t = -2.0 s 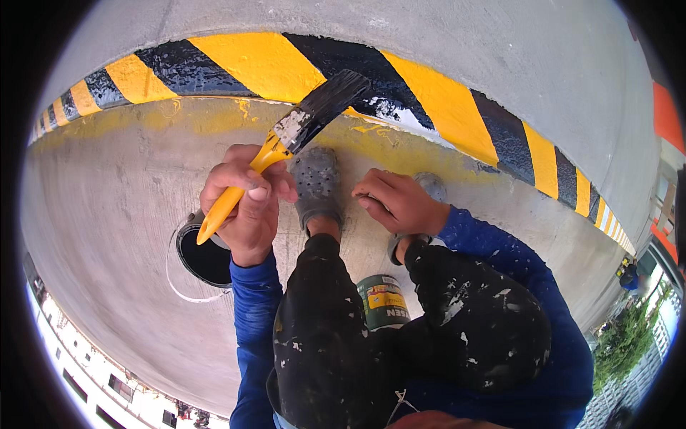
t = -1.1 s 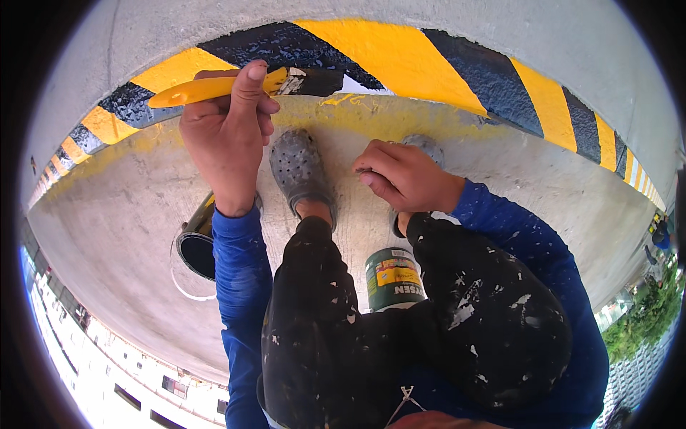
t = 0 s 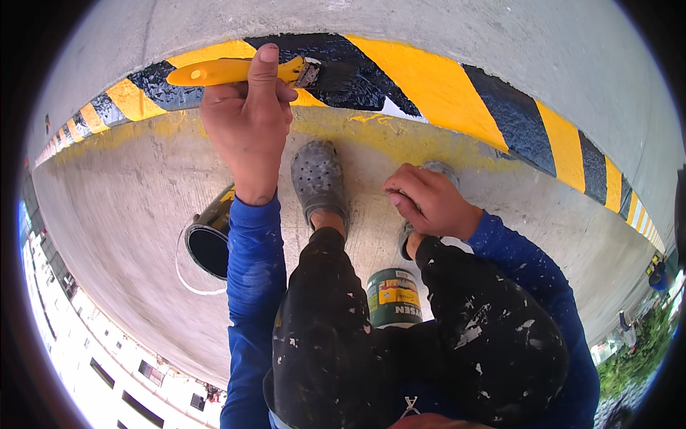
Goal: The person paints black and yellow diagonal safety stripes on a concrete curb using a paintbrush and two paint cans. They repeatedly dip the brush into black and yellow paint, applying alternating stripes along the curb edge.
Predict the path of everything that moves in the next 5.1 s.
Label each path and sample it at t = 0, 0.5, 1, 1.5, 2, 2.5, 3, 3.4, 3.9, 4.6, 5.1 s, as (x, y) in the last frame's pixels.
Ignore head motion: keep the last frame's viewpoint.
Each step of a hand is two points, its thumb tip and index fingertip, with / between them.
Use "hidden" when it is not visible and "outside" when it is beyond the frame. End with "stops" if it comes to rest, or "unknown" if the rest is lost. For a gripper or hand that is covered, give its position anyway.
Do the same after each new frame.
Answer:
yellow-handled paintbrush: (283, 72) (285, 79) (366, 135) (279, 118) (456, 134) (427, 93) (410, 88) (405, 71) (354, 38) (428, 92) (412, 98)
left hand: (269, 46)/(282, 83) (283, 59)/(286, 86) (368, 130)/(374, 92) (310, 163)/(303, 154) (329, 153)/(326, 151) (330, 148)/(333, 153) stops
right hand: (392, 200)/(389, 190) (390, 200)/(386, 190) (363, 148)/(376, 110) (289, 128)/(294, 111) (474, 130)/(465, 116) (434, 94)/(433, 73) (411, 88)/(410, 68) (403, 67)/(407, 47) (344, 26)/(353, 18) (437, 88)/(440, 68) (399, 96)/(406, 78)

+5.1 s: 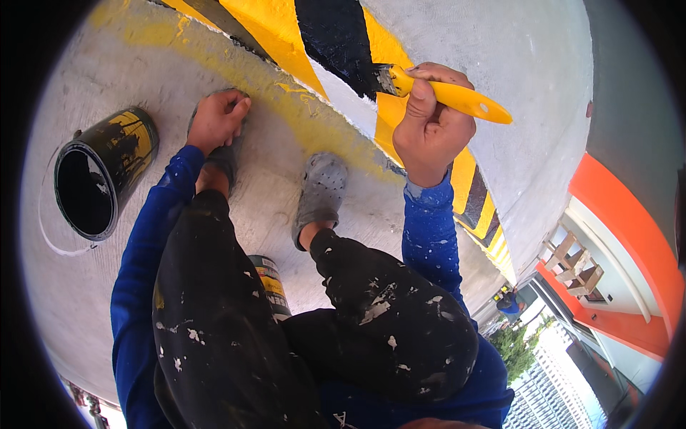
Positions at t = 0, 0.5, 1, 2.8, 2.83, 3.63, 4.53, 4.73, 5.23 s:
yellow-handled paintbrush: (418, 86) (435, 98) (411, 46) outside outside (94, 223) (79, 259) (76, 204) (83, 165)
left hand: (249, 101)/(246, 114) (249, 101)/(246, 114) (249, 101)/(247, 113) outside outside (96, 236)/(94, 236) (83, 271)/(90, 269) (75, 215)/(73, 215) (83, 177)/(79, 175)
right hand: (414, 79)/(418, 71) (433, 85)/(436, 77) (405, 40)/(413, 32) outside outside (385, 406)/(391, 428) (411, 407)/(422, 416) (406, 403)/(416, 413) (413, 397)/(426, 404)

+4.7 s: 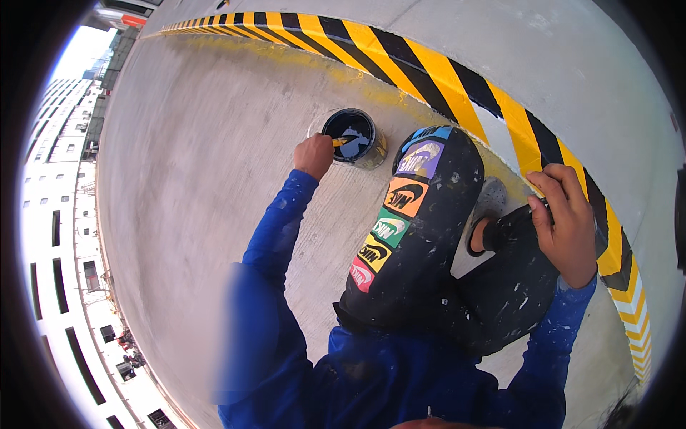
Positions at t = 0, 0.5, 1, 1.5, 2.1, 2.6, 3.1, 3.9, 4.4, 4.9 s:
yellow-handled paintbrush: (334, 143) (342, 135) (314, 161) (311, 152) (341, 116) (444, 107) (479, 179) (488, 169) (490, 160) (492, 172)
left hand: (331, 146)/(326, 148) (339, 139)/(333, 140) (311, 159)/(307, 174) (303, 156)/(307, 165) (340, 124)/(359, 129) (429, 112)/(445, 130) (433, 117)/(438, 122) (417, 166)/(422, 174) stops
right hand: (535, 199)/(536, 178) (544, 210)/(547, 188) (546, 212)/(550, 190) (548, 214)/(553, 193) (546, 216)/(552, 194) (430, 151)/(429, 128) (466, 177)/(471, 180) (477, 166)/(480, 171) (479, 160)/(481, 164) (483, 174)/(488, 172)

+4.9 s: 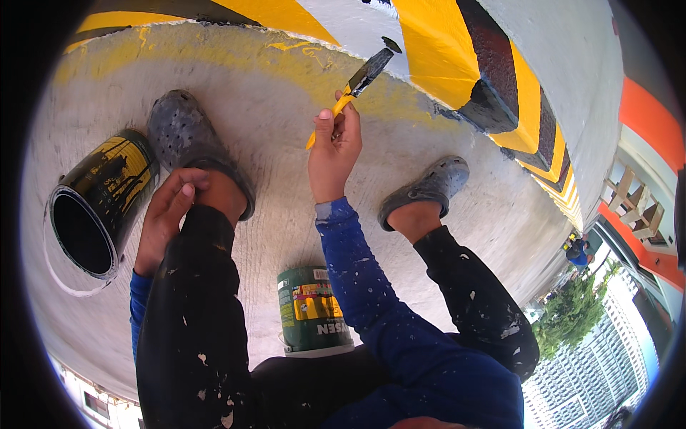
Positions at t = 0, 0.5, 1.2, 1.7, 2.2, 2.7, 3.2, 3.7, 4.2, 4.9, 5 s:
yellow-handled paintbrush: (345, 99) (349, 86) (343, 78) (339, 74) (337, 73) (336, 70) (335, 69) (332, 65) (329, 63) stops
right hand: (326, 110)/(335, 98) (323, 92)/(339, 89) (315, 84)/(332, 80) (311, 79)/(327, 76) (308, 78)/(326, 75) (306, 76)/(323, 72) (303, 74)/(321, 69) (300, 72)/(318, 68) (299, 71)/(319, 66) (292, 68)/(312, 62) (292, 67)/(311, 62)

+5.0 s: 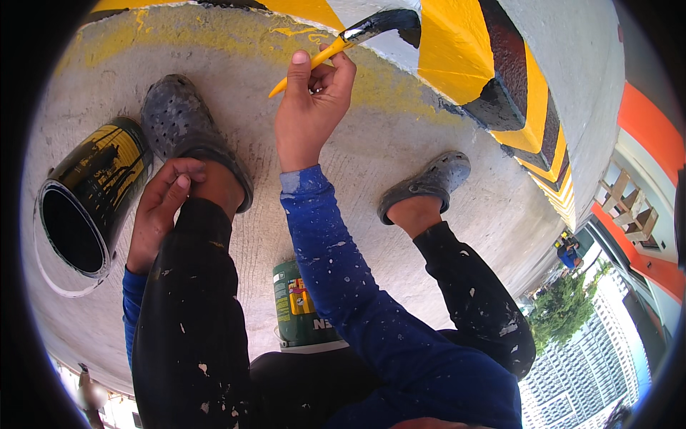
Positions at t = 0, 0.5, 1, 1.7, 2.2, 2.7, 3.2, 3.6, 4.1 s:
yellow-handled paintbrush: (336, 46) (333, 44) (333, 43) (328, 39) (322, 35) (234, 97) (248, 79) (293, 55) (300, 43)
left hand: (185, 174)/(202, 169) (186, 174)/(201, 170) (186, 174)/(201, 170) (185, 174)/(200, 170) (186, 175)/(201, 170) (193, 168)/(203, 143) (247, 96)/(241, 84) (292, 66)/(276, 61) (300, 49)/(282, 44)
right hand: (300, 53)/(319, 48) (298, 51)/(318, 47) (296, 50)/(321, 46) (291, 47)/(315, 43) (282, 46)/(311, 40) (199, 132)/(227, 107) (213, 119)/(245, 93) (236, 121)/(246, 110) (233, 124)/(238, 115)

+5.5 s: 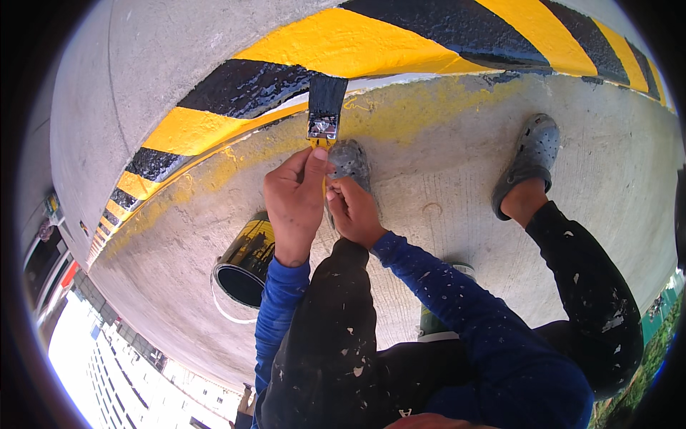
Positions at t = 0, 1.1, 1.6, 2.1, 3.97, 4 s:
yellow-handled paintbrush: (322, 146) (315, 146) (310, 146) (306, 145) (307, 178) (310, 178)
left hand: (318, 152)/(326, 155) (312, 149)/(322, 154) (309, 148)/(318, 157) (304, 148)/(313, 156) (302, 178)/(305, 178) (307, 181)/(308, 179)

